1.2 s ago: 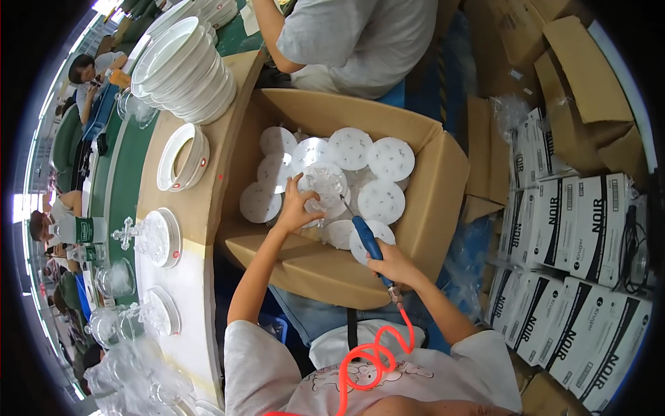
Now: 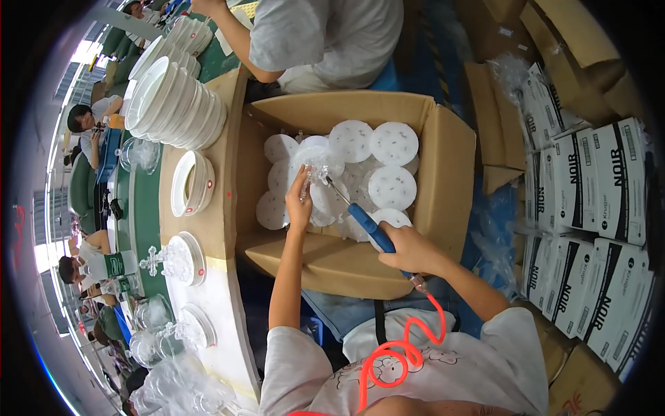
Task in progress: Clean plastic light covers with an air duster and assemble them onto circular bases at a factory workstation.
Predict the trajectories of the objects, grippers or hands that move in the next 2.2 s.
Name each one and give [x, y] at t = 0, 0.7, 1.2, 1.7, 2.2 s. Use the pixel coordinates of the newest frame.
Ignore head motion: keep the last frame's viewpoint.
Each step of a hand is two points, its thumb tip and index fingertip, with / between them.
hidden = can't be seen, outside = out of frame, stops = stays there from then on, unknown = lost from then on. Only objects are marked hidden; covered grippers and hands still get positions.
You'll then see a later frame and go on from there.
clear plastic light cover with cross: [318, 163] [318, 175] [314, 166] [314, 178] [308, 183]
blue air duster gun with red coiled hose: [372, 229] [379, 216] [385, 219] [379, 225] [368, 250]
left hand: [306, 188]/[309, 168] [313, 199]/[325, 176] [304, 187]/[302, 172] [292, 180]/[290, 174] [288, 183]/[284, 178]
right hand: [383, 252]/[385, 238] [386, 255]/[389, 236] [392, 249]/[393, 232] [387, 253]/[389, 237] [380, 273]/[380, 255]

